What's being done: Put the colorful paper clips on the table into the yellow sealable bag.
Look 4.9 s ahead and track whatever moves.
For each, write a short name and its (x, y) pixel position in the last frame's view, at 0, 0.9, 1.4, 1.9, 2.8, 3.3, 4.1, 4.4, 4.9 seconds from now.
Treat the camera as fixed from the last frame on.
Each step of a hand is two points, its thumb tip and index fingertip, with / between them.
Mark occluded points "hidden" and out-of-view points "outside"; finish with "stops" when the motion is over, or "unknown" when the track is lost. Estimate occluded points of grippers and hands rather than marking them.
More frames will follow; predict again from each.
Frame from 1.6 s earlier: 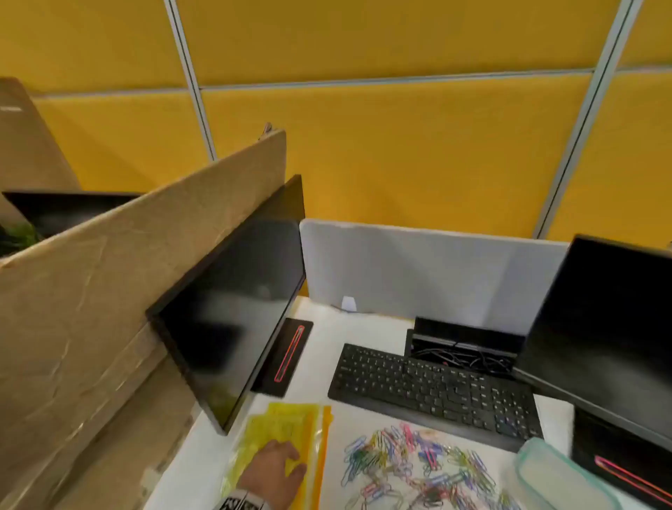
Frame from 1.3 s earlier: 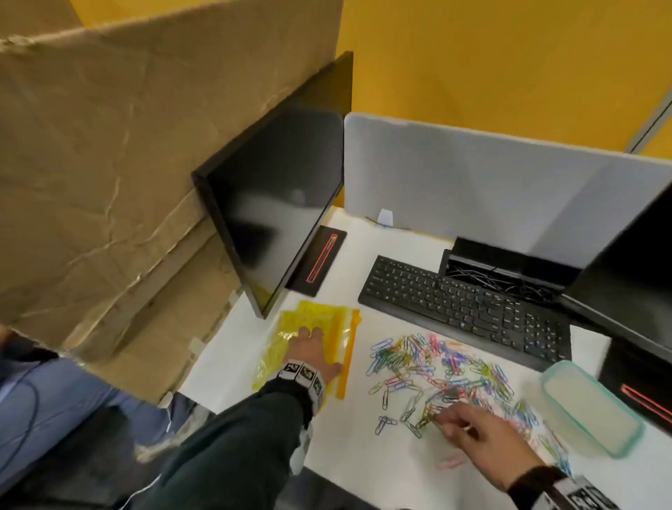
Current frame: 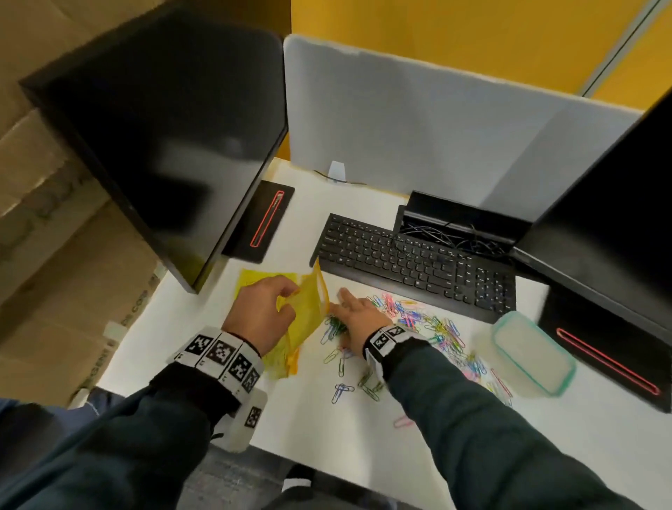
yellow sealable bag: (302, 315) (340, 335) (316, 311) (296, 315) (329, 347) (347, 349) (362, 342) (361, 350) (357, 350)
colorful paper clips: (415, 334) (374, 292) (431, 350) (431, 350) (431, 350) (381, 313) (446, 409) stops
left hand: (288, 305)/(300, 290) (329, 342)/(338, 318) (307, 319)/(304, 316) (286, 322)/(283, 319) (318, 348)/(318, 343) (339, 352)/(339, 345) (350, 345)/(351, 338) (352, 351)/(351, 345) (346, 352)/(345, 348)
right hand: (348, 340)/(325, 303) (370, 298)/(373, 288) (374, 329)/(357, 315) (339, 388)/(329, 367) (391, 350)/(376, 348) (372, 306)/(381, 296) (394, 374)/(385, 334) (394, 327)/(398, 320) (404, 421)/(414, 372)

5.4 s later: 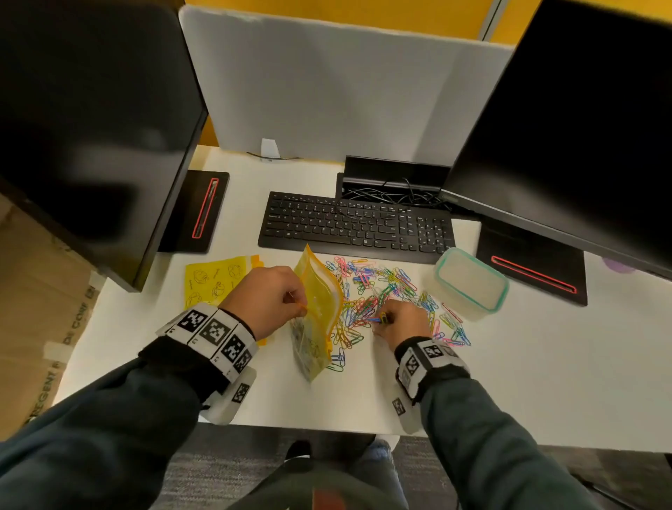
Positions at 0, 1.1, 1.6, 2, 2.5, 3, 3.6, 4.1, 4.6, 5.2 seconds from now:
yellow sealable bag: (316, 312) (331, 300) (330, 300) (321, 297) (310, 308) (308, 312) (321, 308) (322, 308) (320, 311) (318, 314)
colorful paper clips: (382, 315) (382, 307) (382, 307) (375, 297) (366, 301) (378, 300) (343, 280) (374, 301) (372, 302) (357, 324)
left hand: (306, 312)/(305, 308) (320, 305)/(314, 302) (321, 300)/(317, 299) (316, 297)/(310, 295) (309, 303)/(301, 300) (309, 306)/(304, 301) (317, 301)/(312, 298) (314, 302)/(309, 301) stops
right hand: (379, 324)/(377, 318) (362, 271)/(356, 267) (435, 338)/(444, 315) (392, 330)/(386, 311) (381, 326)/(380, 298) (397, 309)/(391, 297) (334, 281)/(339, 268) (437, 361)/(446, 334) (402, 316)/(402, 277) (375, 326)/(365, 317)

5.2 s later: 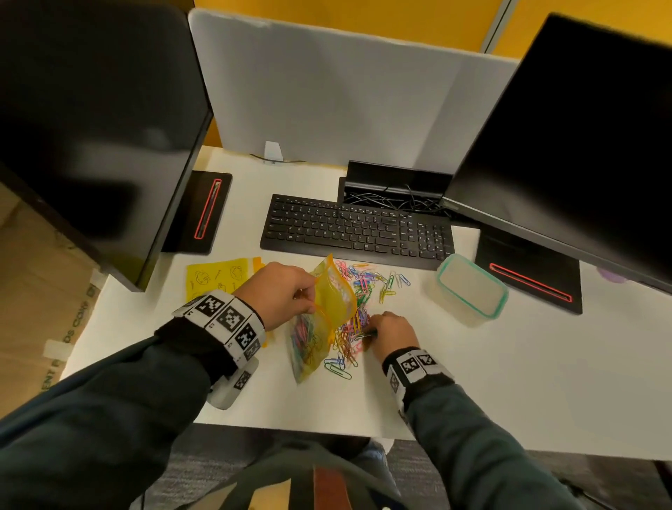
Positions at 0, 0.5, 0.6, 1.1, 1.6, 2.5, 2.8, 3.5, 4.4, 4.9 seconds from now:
yellow sealable bag: (321, 318) (319, 320) (319, 320) (317, 319) (321, 320) (313, 322) (314, 322) (314, 323) (312, 323) (308, 325)
colorful paper clips: (359, 328) (379, 274) (364, 260) (361, 318) (361, 318) (358, 316) (385, 313) (365, 297) (354, 309) (367, 315)
right hand: (376, 330)/(366, 322) (375, 290)/(381, 288) (358, 280)/(365, 273) (381, 300)/(370, 292) (415, 378)/(412, 372) (372, 327)/(371, 322) (387, 326)/(386, 319) (387, 287)/(382, 273) (353, 329)/(359, 310) (373, 317)/(366, 317)

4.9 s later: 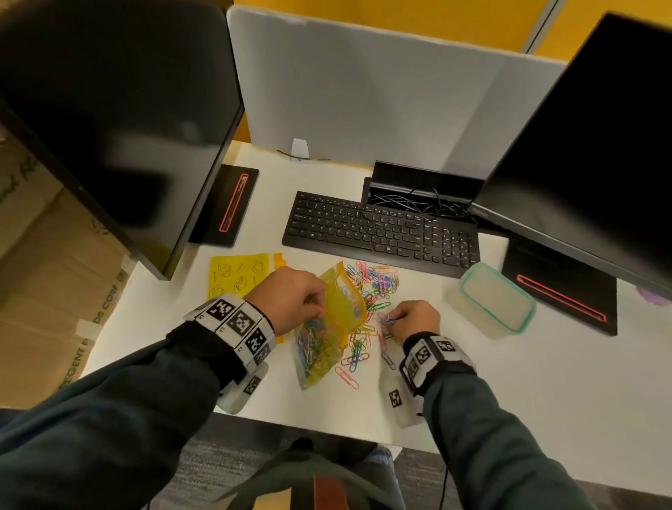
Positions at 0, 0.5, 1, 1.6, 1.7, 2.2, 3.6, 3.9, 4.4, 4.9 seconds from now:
colorful paper clips: (385, 320) (358, 289) (366, 313) (360, 320) (359, 323) (378, 318) (375, 306) (390, 306) (362, 332) (364, 313)
right hand: (391, 322)/(384, 322) (349, 294)/(351, 286) (405, 346)/(410, 332) (361, 333)/(361, 316) (365, 327)/(361, 317) (389, 319)/(379, 311) (385, 308)/(377, 303) (389, 311)/(386, 304) (346, 301)/(339, 287) (376, 349)/(380, 322)

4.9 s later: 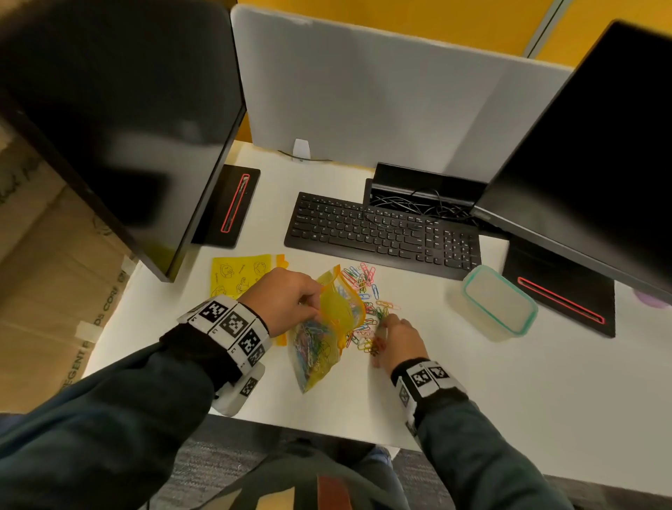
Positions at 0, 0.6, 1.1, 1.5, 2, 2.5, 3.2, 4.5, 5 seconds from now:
colorful paper clips: (368, 315) (367, 318) (354, 294) (370, 307) (367, 314) (369, 290) (364, 310) (370, 343) (366, 318)
right hand: (380, 351)/(383, 324) (374, 326)/(369, 329) (360, 292)/(349, 291) (381, 323)/(370, 287) (373, 311)/(373, 309) (367, 299)/(368, 292) (367, 294)/(353, 272) (349, 305)/(348, 284) (367, 357)/(373, 311)

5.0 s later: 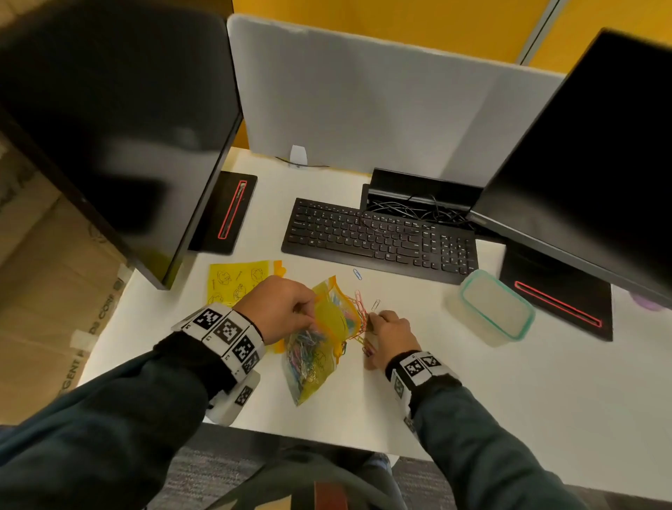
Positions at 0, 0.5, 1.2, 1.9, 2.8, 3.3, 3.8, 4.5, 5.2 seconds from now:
yellow sealable bag: (319, 340) (317, 338) (315, 337) (313, 336) (315, 337) (299, 332) (291, 328) (311, 336) (300, 329)
colorful paper clips: (363, 324) (363, 320) (360, 317) (353, 324) (359, 300) (344, 331) (336, 327) (351, 292) (342, 334)
left hand: (313, 325)/(310, 324) (310, 328)/(306, 326) (307, 325)/(305, 327) (303, 325)/(299, 325) (308, 323)/(306, 322) (287, 324)/(281, 322) (280, 320)/(275, 318) (304, 323)/(302, 322) (283, 320)/(278, 322)
right hand: (365, 363)/(370, 317) (380, 320)/(374, 319) (363, 272)/(357, 271) (361, 332)/(350, 308) (361, 293)/(357, 294) (359, 351)/(387, 318) (351, 328)/(348, 324) (353, 308)/(356, 306) (370, 290)/(360, 276)

